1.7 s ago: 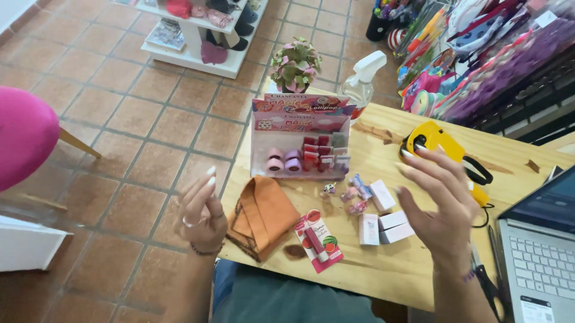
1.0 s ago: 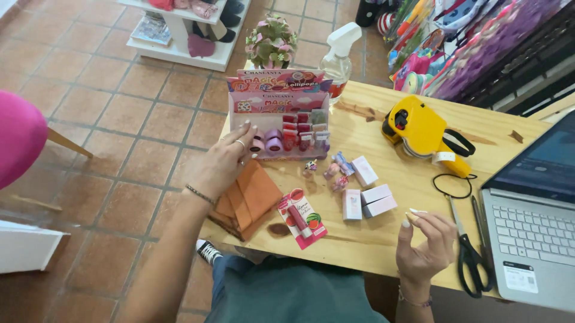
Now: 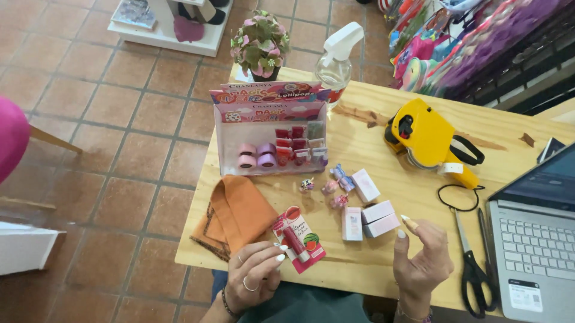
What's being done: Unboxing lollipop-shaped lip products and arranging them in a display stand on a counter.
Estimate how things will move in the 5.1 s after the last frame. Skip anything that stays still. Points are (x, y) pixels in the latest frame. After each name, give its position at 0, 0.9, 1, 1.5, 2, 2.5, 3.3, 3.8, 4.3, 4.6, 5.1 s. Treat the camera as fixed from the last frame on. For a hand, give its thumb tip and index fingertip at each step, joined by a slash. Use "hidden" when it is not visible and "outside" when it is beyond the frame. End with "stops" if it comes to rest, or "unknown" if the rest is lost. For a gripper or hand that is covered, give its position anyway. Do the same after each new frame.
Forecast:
small pale pink box: (352, 223) (352, 223) (352, 223) (352, 241) (339, 240) (356, 239) (366, 226) (315, 222) (304, 225) (274, 211) (268, 252)
watermelon lip balm blister pack: (298, 239) (298, 239) (298, 239) (298, 239) (298, 239) (303, 244) (304, 246) (299, 253) stops
left hand: (276, 270)/(277, 260) (291, 259)/(292, 248) (287, 257)/(291, 246) (285, 252)/(288, 241) (314, 265)/(298, 219) (313, 264)/(311, 231) (303, 247)/(306, 236) (315, 242)/(306, 206) (303, 231)/(305, 207) (274, 220)/(265, 189) (264, 246)/(265, 222)
right hand: (404, 231)/(411, 225) (348, 247)/(364, 204) (349, 245)/(364, 205) (344, 261)/(362, 225) (334, 261)/(347, 227) (349, 257)/(359, 233) (376, 228)/(376, 202) (324, 241)/(336, 205) (311, 246)/(334, 201) (310, 245)/(306, 220) (280, 254)/(277, 208)

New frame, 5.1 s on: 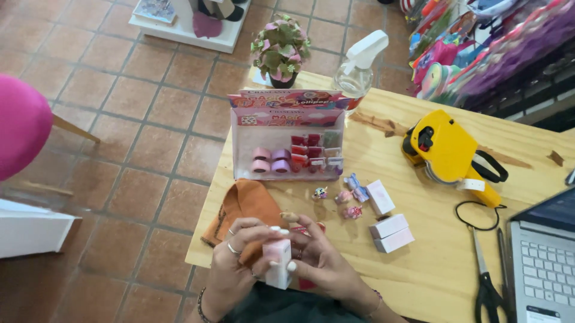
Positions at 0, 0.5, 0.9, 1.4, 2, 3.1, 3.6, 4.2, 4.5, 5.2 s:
orange cloth: (243, 208) (254, 236) (272, 252) (256, 234) (262, 241) (245, 240) (246, 239) (250, 238) stops
small pale pink box: (278, 262) (286, 224) (283, 226) (290, 256) (263, 272) (293, 113) (298, 120) (307, 123) (309, 125) (318, 126)
left hand: (274, 257)/(276, 232) (245, 248)/(250, 232) (265, 259)/(273, 242) (237, 218)/(245, 195) (255, 227)/(287, 216) (233, 222)/(239, 223) (236, 222)/(242, 224) (237, 221)/(240, 229) (238, 221)/(241, 228) (238, 221)/(244, 224)
right hand: (289, 265)/(288, 216) (291, 232)/(303, 194) (289, 243)/(293, 209) (298, 271)/(308, 221) (274, 268)/(282, 247) (313, 116)/(296, 108) (309, 123)/(305, 121) (316, 127)/(310, 125) (319, 128)/(315, 129) (365, 150)/(362, 136)

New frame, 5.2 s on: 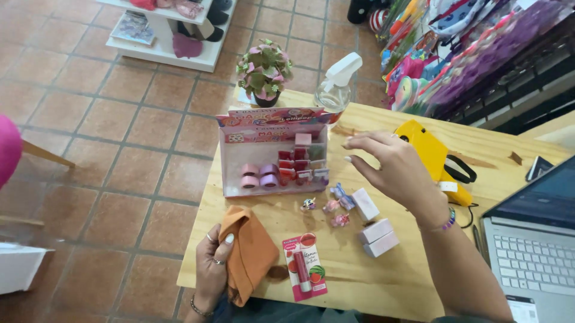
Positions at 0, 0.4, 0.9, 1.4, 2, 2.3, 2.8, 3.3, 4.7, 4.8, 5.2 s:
orange cloth: (249, 251) (249, 253) (252, 242) (222, 249) (231, 231) (259, 255) (236, 234) (223, 236) stops
small pale pink box: (365, 205) (365, 202) (275, 250) (265, 264) (260, 261) (312, 214) (328, 223) (305, 237) (305, 243) stops
left hand: (232, 236)/(237, 239) (230, 236)/(238, 231) (242, 255)/(241, 240) (209, 264)/(211, 234) (223, 245)/(234, 222) (240, 254)/(238, 256) (218, 218)/(215, 206) (307, 264)/(291, 224) (280, 250)/(300, 242) (277, 250)/(295, 246) (293, 252)/(297, 233)
right hand: (350, 159)/(345, 147) (365, 218)/(368, 180) (281, 268)/(282, 231) (269, 283)/(279, 229) (267, 278)/(275, 255) (326, 225)/(328, 188) (345, 230)/(322, 202) (306, 255)/(331, 205) (305, 266)/(334, 228) (312, 261)/(323, 224) (293, 265)/(307, 222)

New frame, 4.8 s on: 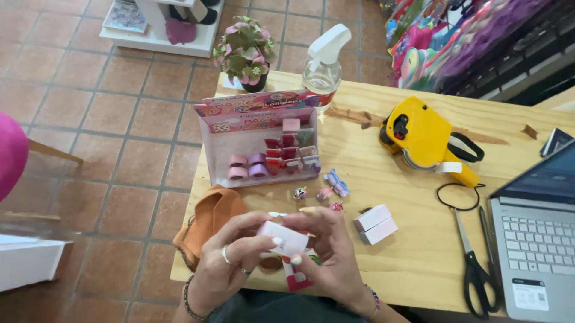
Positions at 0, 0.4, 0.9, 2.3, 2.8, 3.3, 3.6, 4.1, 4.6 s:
small pale pink box: (283, 240) (284, 238) (281, 242) (290, 264) (295, 259) (304, 238) (309, 235) (305, 221) (248, 132)
left hand: (256, 246)/(273, 242) (274, 247)/(277, 227) (273, 255)/(255, 234) (278, 140)/(289, 116) (288, 143)/(297, 118) (278, 169)/(280, 166) (305, 238)/(306, 208) (283, 225)/(297, 200) (242, 141)/(233, 121)
right hand: (294, 256)/(306, 216) (279, 258)/(294, 214) (274, 269)/(295, 212) (293, 277)/(283, 250) (300, 270)/(289, 244) (298, 247)/(315, 209) (300, 241)/(316, 215) (306, 243)/(320, 211) (300, 244)/(314, 212)

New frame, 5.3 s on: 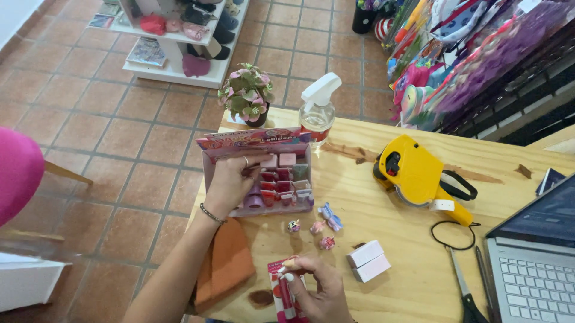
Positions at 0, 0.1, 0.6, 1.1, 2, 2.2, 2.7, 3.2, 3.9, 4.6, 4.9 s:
orange cloth: (226, 263) (226, 263) (226, 263) (226, 263) (223, 262) (224, 277) (211, 277) (212, 291) (230, 284) outside outside
small pale pink box: (372, 267) (372, 267) (372, 267) (372, 267) (371, 259) (349, 274) (276, 273) (244, 308) (259, 294) (247, 314) (248, 314)
small pale pink box: (365, 255) (365, 255) (365, 255) (365, 255) (356, 270) (330, 293) (314, 277) (299, 263) stops
left hand: (257, 168)/(270, 156) (257, 170)/(273, 158) (284, 178)/(295, 156) (264, 170)/(270, 151) (231, 267)/(207, 240) (219, 270)/(209, 254) (208, 269)/(180, 241) (221, 291)/(231, 273) (239, 301)/(246, 280) (226, 298)/(238, 275) (228, 296)/(240, 278)
right hand: (288, 274)/(287, 266) (289, 273)/(289, 266) (283, 273)/(282, 266) (301, 278)/(299, 271) (359, 279)/(394, 247) (354, 310)/(352, 244) (273, 292)/(274, 254) outside/(258, 281) (257, 311)/(267, 269) outside/(250, 296) outside/(259, 318)

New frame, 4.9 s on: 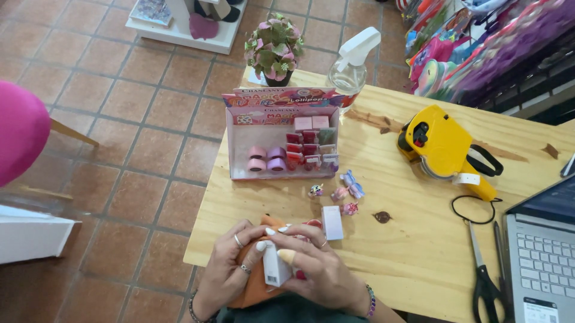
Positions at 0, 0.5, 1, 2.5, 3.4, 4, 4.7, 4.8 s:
orange cloth: (256, 274) (267, 259) (282, 265) (265, 229) stops
small pale pink box: (277, 265) (297, 236) (326, 233) (323, 258) (288, 193) (283, 121) (289, 121) (289, 121)
left hand: (261, 245)/(271, 230) (252, 237)/(258, 225) (266, 246)/(267, 240) (250, 212)/(254, 188) (280, 200)/(279, 170) (277, 130)/(280, 118) (271, 141)/(268, 112) (275, 147)/(273, 123)
right hand: (273, 278)/(290, 268) (287, 266)/(321, 223) (321, 262)/(336, 209) (324, 255)/(346, 214) (319, 247)/(325, 200) (379, 233)/(388, 222) (327, 243)/(349, 224) (321, 243)/(347, 222)

